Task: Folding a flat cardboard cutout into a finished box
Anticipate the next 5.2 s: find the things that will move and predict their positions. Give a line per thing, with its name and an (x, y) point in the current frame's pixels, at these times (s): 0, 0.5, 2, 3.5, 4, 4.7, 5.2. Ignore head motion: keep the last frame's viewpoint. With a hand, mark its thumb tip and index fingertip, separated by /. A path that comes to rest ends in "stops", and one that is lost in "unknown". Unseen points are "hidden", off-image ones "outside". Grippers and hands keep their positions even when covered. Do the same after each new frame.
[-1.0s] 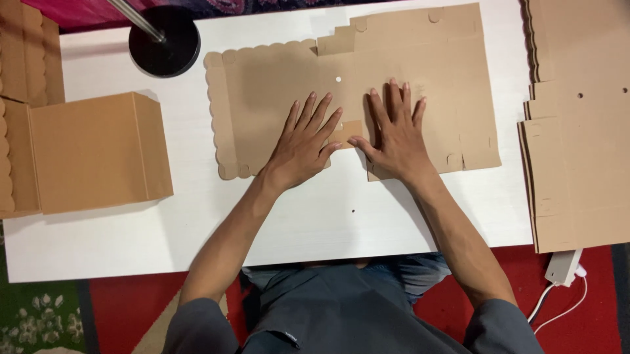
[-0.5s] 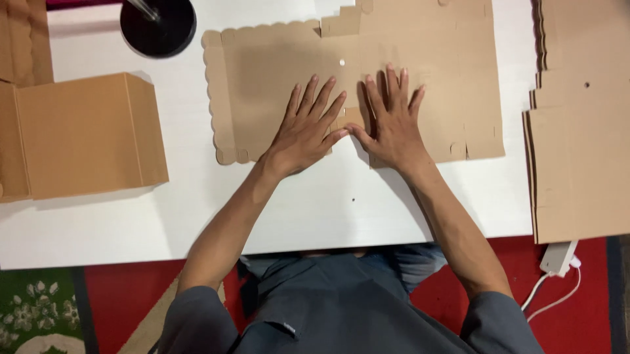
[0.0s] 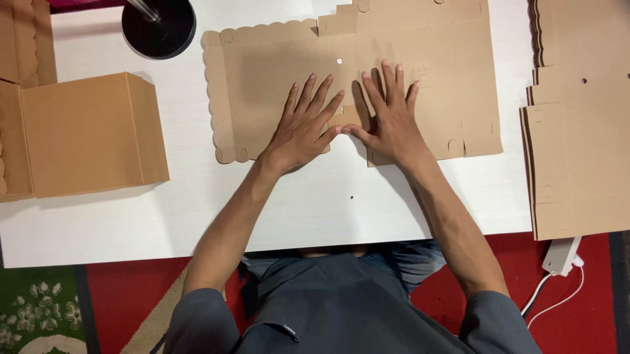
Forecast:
flat cardboard box cutout with scalloped edge: (353, 83) (354, 83) (350, 99) (356, 95) stops
left hand: (340, 126)/(344, 91) (341, 127)/(340, 88) (332, 146)/(337, 102) (342, 140)/(337, 96) stops
right hand: (344, 130)/(364, 74) (346, 127)/(374, 66) (345, 143)/(364, 82) (343, 142)/(360, 86) (345, 141)/(356, 88) (342, 142)/(357, 79) (343, 143)/(357, 79)

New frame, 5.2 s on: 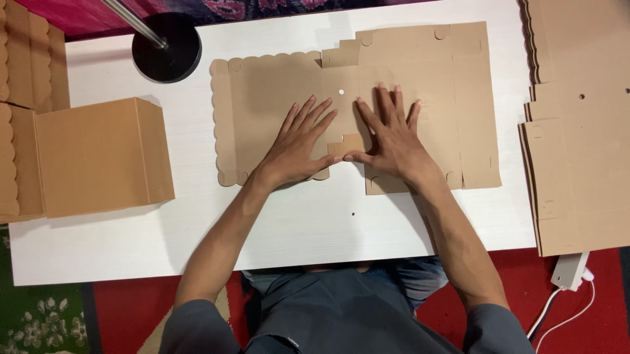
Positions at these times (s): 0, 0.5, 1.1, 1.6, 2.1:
left hand: (341, 160)/(337, 114) (339, 161)/(334, 110) (337, 160)/(337, 113) (332, 165)/(343, 149) (336, 185)/(339, 169)
right hand: (343, 160)/(357, 98) (349, 162)/(366, 100) (354, 159)/(364, 102) (354, 160)/(347, 125) (351, 178)/(338, 154)

